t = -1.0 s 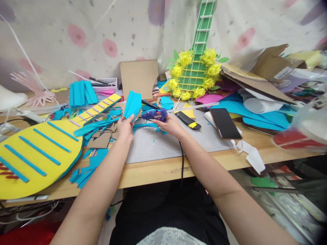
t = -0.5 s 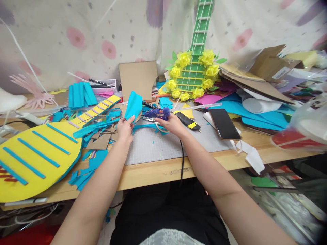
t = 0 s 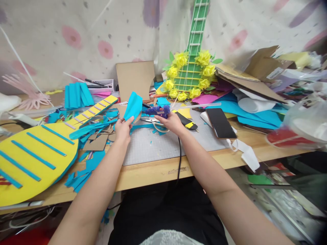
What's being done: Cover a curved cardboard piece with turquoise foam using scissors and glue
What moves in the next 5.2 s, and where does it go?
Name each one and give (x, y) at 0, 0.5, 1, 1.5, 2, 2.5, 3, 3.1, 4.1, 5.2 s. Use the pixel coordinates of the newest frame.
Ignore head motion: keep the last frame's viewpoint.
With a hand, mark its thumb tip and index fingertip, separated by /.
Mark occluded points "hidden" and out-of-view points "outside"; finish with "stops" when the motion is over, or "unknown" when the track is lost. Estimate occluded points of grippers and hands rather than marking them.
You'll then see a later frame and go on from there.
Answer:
turquoise foam-covered cardboard piece: (133, 108) (136, 107) (138, 109) (135, 109) (127, 111) (134, 109) (135, 110) (136, 110) (140, 111) (149, 109)
dark blue hot glue gun: (160, 111) (163, 109) (177, 103) (193, 108) (194, 111) stops
left hand: (135, 117)/(127, 119) (136, 118)/(128, 119) (138, 117)/(132, 119) (137, 115)/(131, 118) (138, 116)/(132, 115) (144, 119)/(137, 115) (146, 122)/(139, 116) (147, 123)/(141, 116) (149, 125)/(143, 118) (149, 126)/(142, 118)
right hand: (155, 116)/(157, 115) (157, 114)/(160, 115) (171, 106)/(172, 111) (188, 112)/(193, 113) (186, 124)/(195, 126) (142, 115)/(148, 111) (141, 118)/(147, 114) (142, 119)/(148, 114) (144, 116)/(150, 113) (150, 113)/(159, 111)

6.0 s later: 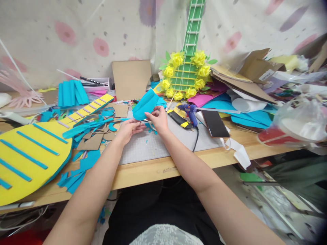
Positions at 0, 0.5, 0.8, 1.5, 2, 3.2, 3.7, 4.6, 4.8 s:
turquoise foam-covered cardboard piece: (145, 105) (141, 106) (143, 106) (140, 112) (142, 113) (139, 115) (141, 117) (145, 123) (144, 128)
left hand: (142, 123)/(141, 121) (138, 121)/(139, 122) (137, 121)/(137, 123) (142, 122)/(137, 119) (140, 123)/(136, 119) (133, 116)/(133, 114) (136, 117)/(135, 114) (141, 123)/(140, 121) (141, 121)/(140, 120)
right hand: (145, 112)/(154, 110) (140, 116)/(148, 111) (143, 113)/(152, 110) (145, 110)/(148, 115) (146, 111)/(151, 113) (147, 109)/(155, 104) (140, 120)/(145, 112) (147, 113)/(152, 109) (144, 118)/(147, 112)

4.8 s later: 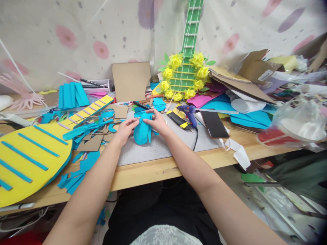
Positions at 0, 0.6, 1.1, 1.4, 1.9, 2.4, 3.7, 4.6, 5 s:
turquoise foam-covered cardboard piece: (143, 129) (135, 121) (136, 125) (136, 126) (132, 121) (125, 116) (132, 120) (135, 106) (134, 107)
white-handled scissors: (152, 123) (152, 123) (152, 119) (159, 114) (153, 131) (142, 132) (145, 130) (147, 121) (147, 121)
left hand: (141, 122)/(140, 121) (132, 117)/(129, 118) (133, 119)/(131, 118) (134, 120)/(132, 118) (128, 114)/(126, 113) (118, 112)/(117, 114) (129, 114)/(127, 112) (133, 118)/(128, 117) (136, 118)/(131, 114)
right hand: (143, 120)/(147, 113) (162, 119)/(162, 117) (160, 122)/(160, 120) (158, 118)/(164, 114) (159, 137)/(164, 132) (154, 138)/(160, 137) (155, 135)/(164, 132) (152, 126)/(159, 127) (150, 126)/(159, 127)

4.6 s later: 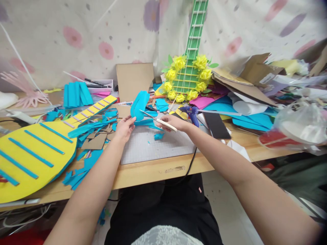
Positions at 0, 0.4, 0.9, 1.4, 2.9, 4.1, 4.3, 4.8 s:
turquoise foam-covered cardboard piece: (139, 106) (139, 107) (144, 108) (148, 111) (149, 111) (150, 109) stops
left hand: (137, 118)/(132, 116) (140, 118)/(135, 114) (141, 120)/(137, 114) (143, 123)/(141, 115) (142, 122)/(138, 116) (142, 122)/(135, 118) (142, 122)/(135, 118) (144, 122)/(138, 119)
right hand: (156, 126)/(162, 127) (154, 126)/(162, 127) (158, 128)/(166, 130) (162, 129)/(169, 130) stops

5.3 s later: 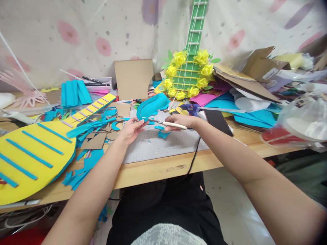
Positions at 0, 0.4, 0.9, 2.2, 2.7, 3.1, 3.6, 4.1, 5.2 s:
turquoise foam-covered cardboard piece: (151, 106) (148, 104) (150, 105) (150, 105) (150, 104) (148, 103) (145, 102) stops

